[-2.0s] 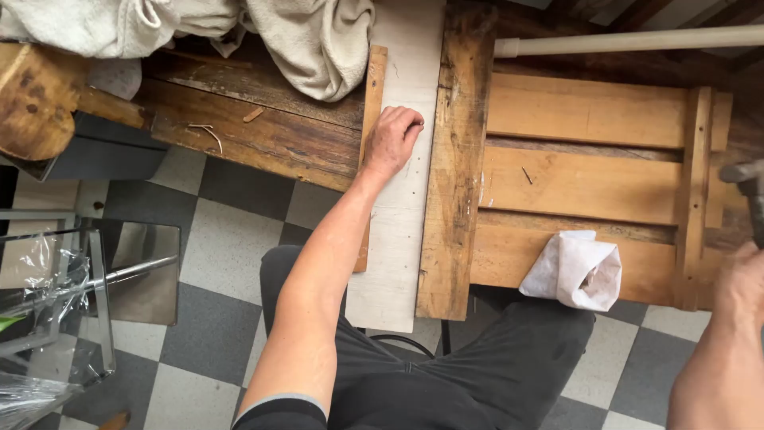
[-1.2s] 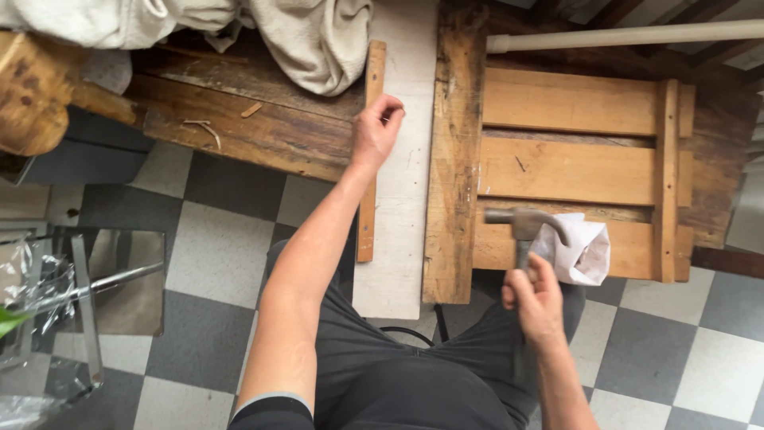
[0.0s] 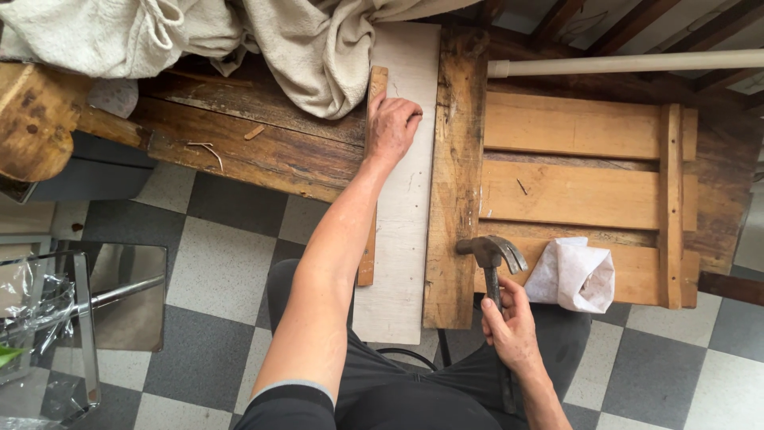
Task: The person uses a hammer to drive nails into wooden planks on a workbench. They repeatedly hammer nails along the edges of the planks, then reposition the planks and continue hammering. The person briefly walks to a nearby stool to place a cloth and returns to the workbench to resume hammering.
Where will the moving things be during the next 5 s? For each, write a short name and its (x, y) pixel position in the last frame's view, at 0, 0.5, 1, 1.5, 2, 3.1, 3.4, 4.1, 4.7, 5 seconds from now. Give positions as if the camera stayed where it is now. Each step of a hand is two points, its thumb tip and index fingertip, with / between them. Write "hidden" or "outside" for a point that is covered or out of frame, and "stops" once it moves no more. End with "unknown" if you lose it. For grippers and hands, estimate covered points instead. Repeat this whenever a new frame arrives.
metal claw hammer: (492, 283) (491, 285) (482, 288) (481, 287) (466, 182) (454, 126) (457, 123) (466, 142) (454, 153) (447, 128)
left hand: (422, 119)/(421, 113) (422, 111)/(421, 110) (424, 104)/(423, 100) (425, 108)/(426, 102) (423, 111)/(424, 107) (424, 112)/(423, 107) (421, 112)/(421, 108) (421, 114)/(420, 110) (430, 157)/(423, 116) (424, 149)/(423, 113)
right hand: (486, 301)/(495, 280) (483, 301)/(492, 281) (474, 305)/(485, 288) (473, 303)/(479, 284) (459, 192)/(463, 171) (444, 136)/(454, 115) (449, 134)/(457, 112) (450, 155)/(459, 149) (443, 163)/(449, 153) (436, 146)/(442, 140)

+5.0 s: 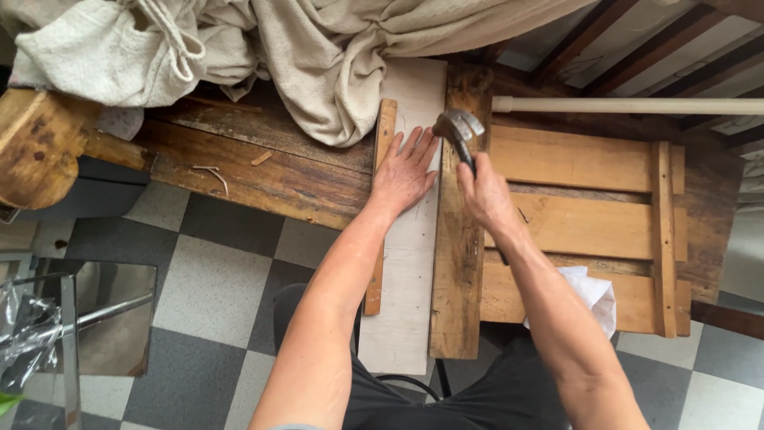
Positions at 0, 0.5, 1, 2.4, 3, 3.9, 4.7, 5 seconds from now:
metal claw hammer: (464, 155) (472, 149) (482, 165) (482, 161) (462, 152) (485, 155) (497, 152) (476, 145)
left hand: (438, 173)/(437, 138) (434, 171)/(436, 138) (435, 172)/(437, 139) (393, 178)/(396, 144) stops
right hand: (454, 173)/(458, 166) (459, 163)/(466, 162) (463, 174)/(473, 176) (465, 170)/(471, 176) (452, 166)/(462, 169) (473, 165)/(481, 171) (479, 163)/(485, 170) (458, 162)/(469, 169)

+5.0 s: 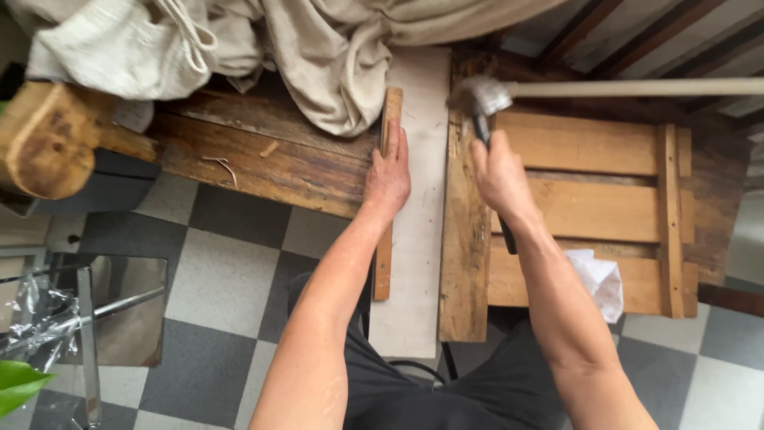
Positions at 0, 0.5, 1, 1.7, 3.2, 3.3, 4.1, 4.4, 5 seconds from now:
metal claw hammer: (482, 129) (495, 140) (467, 155) (498, 138) (474, 123) (489, 126) (488, 163) (551, 240) (518, 241)
left hand: (396, 167)/(400, 132) (397, 168)/(401, 132) (397, 170)/(401, 132) (398, 168)/(402, 130) (397, 165)/(401, 132) (397, 167)/(402, 134) (397, 168)/(403, 132) (398, 165)/(403, 129) (397, 183)/(398, 154)
right hand: (465, 146)/(475, 153) (476, 150)/(485, 155) (445, 165)/(458, 171) (475, 146)/(486, 145) (450, 137)/(468, 147) (471, 134)/(482, 134) (480, 171)/(486, 184) (544, 244)/(548, 243) (512, 251)/(530, 237)

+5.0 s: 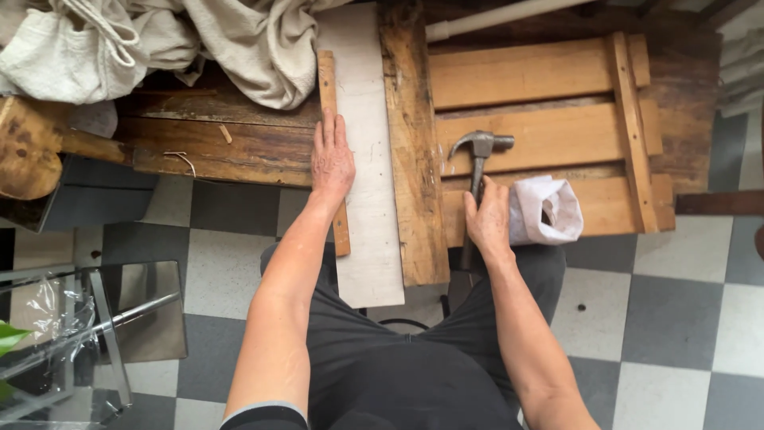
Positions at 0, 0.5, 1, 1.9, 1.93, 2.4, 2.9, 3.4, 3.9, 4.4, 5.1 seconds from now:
small metal nail: hidden hidden hidden (560, 221) (555, 219) (410, 176) (401, 168) (371, 100) (378, 100) stops
left hand: (347, 148)/(340, 118) (347, 170)/(348, 140) (346, 169)/(346, 141) (346, 168)/(349, 144) (346, 167)/(350, 144) (413, 184)/(417, 175) (404, 173)/(406, 166) (371, 103)/(370, 100) (380, 100)/(378, 99) stops
right hand: (468, 194)/(485, 178) (560, 209)/(558, 203) (537, 216)/(543, 216) (558, 227)/(563, 212) (553, 225)/(557, 212) (410, 179)/(412, 172) (404, 173)/(402, 164) (478, 174)/(483, 162) (471, 183)/(490, 166) (471, 180)/(490, 165) (466, 189)/(473, 171)

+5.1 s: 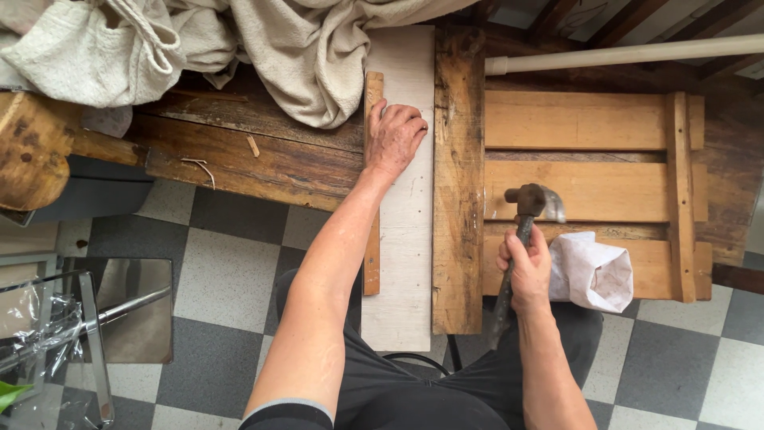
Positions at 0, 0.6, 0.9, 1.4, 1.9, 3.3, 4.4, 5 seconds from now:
metal claw hammer: (523, 236) (493, 224) (477, 177) (454, 151) (450, 156) (445, 152) (467, 164) (469, 146)
left hand: (426, 132)/(424, 129) (425, 133)/(422, 130) (425, 134)/(422, 130) (423, 137)/(419, 132) (421, 136)/(419, 128) (393, 170)/(376, 133) stops
right hand: (510, 238)/(518, 219) (492, 228)/(490, 214) (473, 178)/(473, 172) (447, 160)/(450, 155) (442, 165)/(448, 160) (434, 169)/(447, 170) (452, 174)/(463, 178) (460, 162)/(475, 164)

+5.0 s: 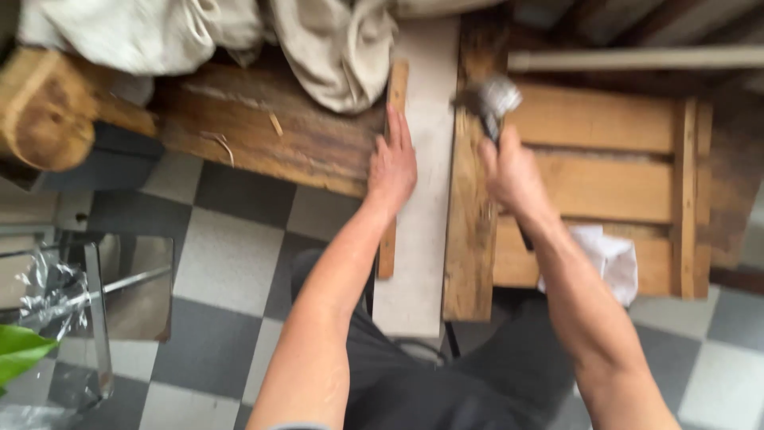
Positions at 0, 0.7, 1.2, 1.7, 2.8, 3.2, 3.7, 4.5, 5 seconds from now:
metal claw hammer: (492, 129) (475, 142) (489, 121) (506, 123) (481, 126) (474, 120) (483, 114) (629, 199) (624, 204)
right hand: (483, 144)/(495, 148) (456, 160)/(471, 163) (469, 138)/(485, 144) (494, 133)/(509, 137) (460, 145)/(479, 150) (453, 142)/(475, 146) (463, 131)/(480, 135) (626, 205)/(626, 207) (618, 208)/(633, 204)

